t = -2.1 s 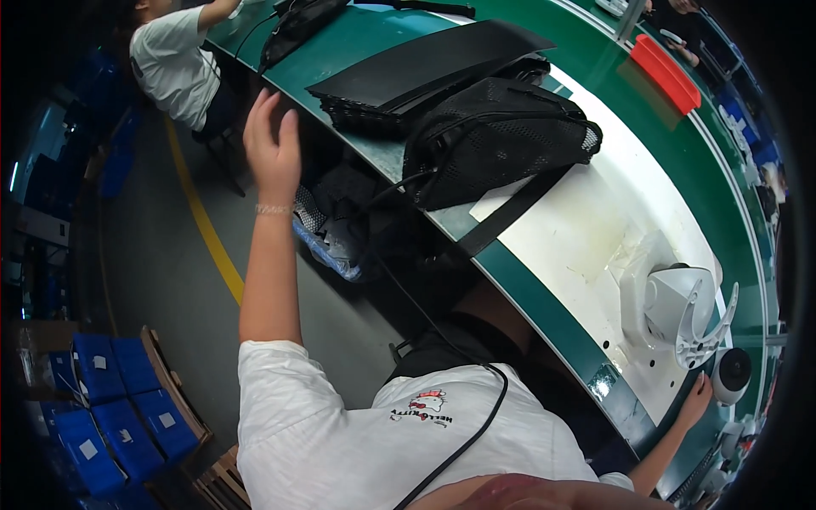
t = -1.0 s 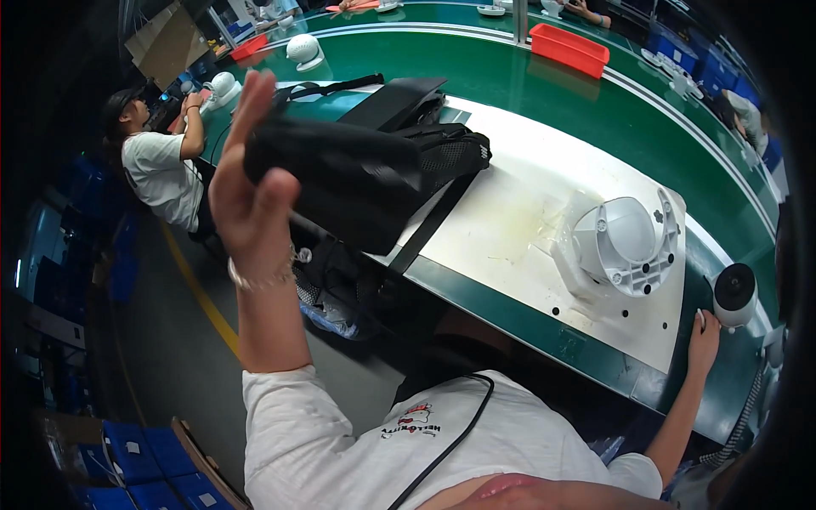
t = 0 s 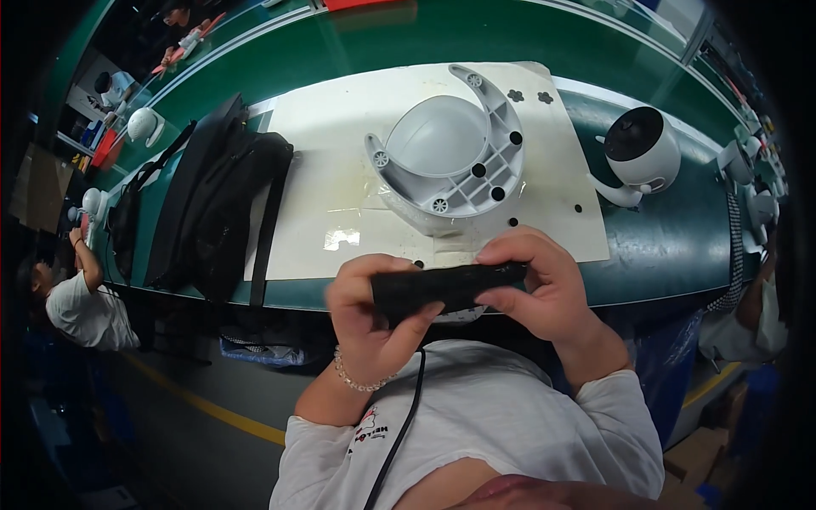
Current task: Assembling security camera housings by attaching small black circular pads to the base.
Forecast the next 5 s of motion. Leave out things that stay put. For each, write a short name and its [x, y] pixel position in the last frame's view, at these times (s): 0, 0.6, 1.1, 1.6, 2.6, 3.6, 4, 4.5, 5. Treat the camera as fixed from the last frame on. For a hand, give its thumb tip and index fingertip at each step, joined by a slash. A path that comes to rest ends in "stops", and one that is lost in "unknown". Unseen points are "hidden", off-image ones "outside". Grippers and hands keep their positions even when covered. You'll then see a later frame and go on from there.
black adhesive pad sheet: [449, 288] [436, 295] [443, 295] [445, 295] [466, 265] [475, 262] [474, 268] stops
white camera housing: [446, 147] [446, 147] [446, 147] [446, 147] [429, 152] [389, 163] [401, 143] [405, 132] [388, 104]
small black round pad: hidden hidden hidden [466, 271] [445, 208] stops
small black round pad: hidden hidden hidden hidden [447, 184] [407, 162] [402, 174] stops
small black round pad: hidden hidden [496, 272] [506, 272] [482, 128] [388, 84] [420, 119] [495, 90] [491, 91]
left hand: [437, 301]/[392, 274] [429, 297]/[424, 280] [429, 297]/[425, 286] [435, 299]/[429, 289] [444, 251]/[442, 231] [445, 251]/[445, 233] [446, 255]/[447, 237] stops
right hand: [479, 303]/[480, 256] [483, 284]/[487, 266] [476, 298]/[490, 278] [465, 297]/[486, 283] [468, 215]/[458, 131] [417, 160]/[386, 87] [450, 174]/[410, 134] [504, 89]/[499, 82] [519, 107]/[507, 85]

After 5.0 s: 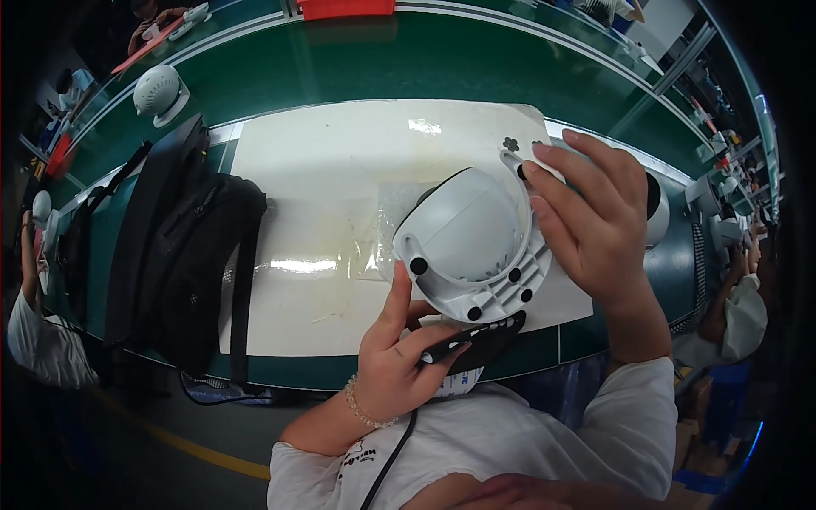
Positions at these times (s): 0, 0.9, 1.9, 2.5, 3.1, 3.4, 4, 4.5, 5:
black adhesive pad sheet: [474, 344] [411, 349] [405, 354] [425, 363] [446, 351] [449, 351] [455, 358] [451, 356] [442, 363]
white camera housing: [472, 240] [456, 26] [586, 83] stops
white camera housing: [655, 208] [655, 208] [655, 208] [467, 235] [470, 226] stops
small black round pad: hidden hidden hidden hidden hidden hidden hidden [516, 350] [508, 390]
left hand: [455, 339]/[457, 323] [399, 344]/[388, 327] [391, 347]/[378, 332] [411, 363]/[405, 349] [440, 358]/[423, 334] [435, 356]/[420, 344] [437, 359]/[428, 357] [439, 360]/[431, 353] [446, 364]/[445, 353]
right hand: [550, 193]/[543, 169] [468, 77]/[470, 70] [597, 253]/[611, 232] [527, 167]/[502, 177] [479, 349]/[493, 313] [492, 345]/[502, 319] [501, 353]/[520, 353] [490, 347]/[520, 363] [478, 389]/[484, 405]

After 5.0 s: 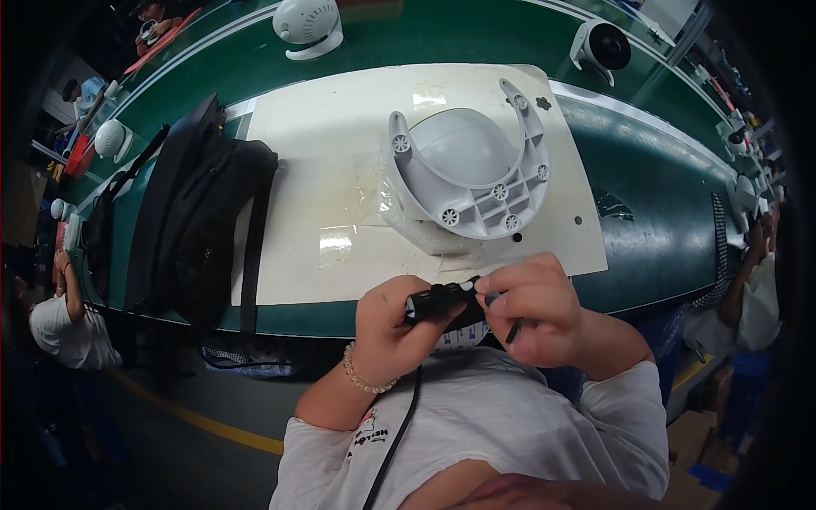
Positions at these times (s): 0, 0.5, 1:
black adhesive pad sheet: [446, 305] [476, 278] [479, 266]
small black round pad: [513, 333] [542, 101] [565, 201]
small black round pad: [491, 298] [506, 149] [500, 169]
left hand: [453, 311]/[451, 298] [456, 282]/[452, 263] [449, 271]/[458, 249]
right hand: [484, 334]/[485, 343] [520, 204]/[544, 106] [530, 248]/[528, 218]

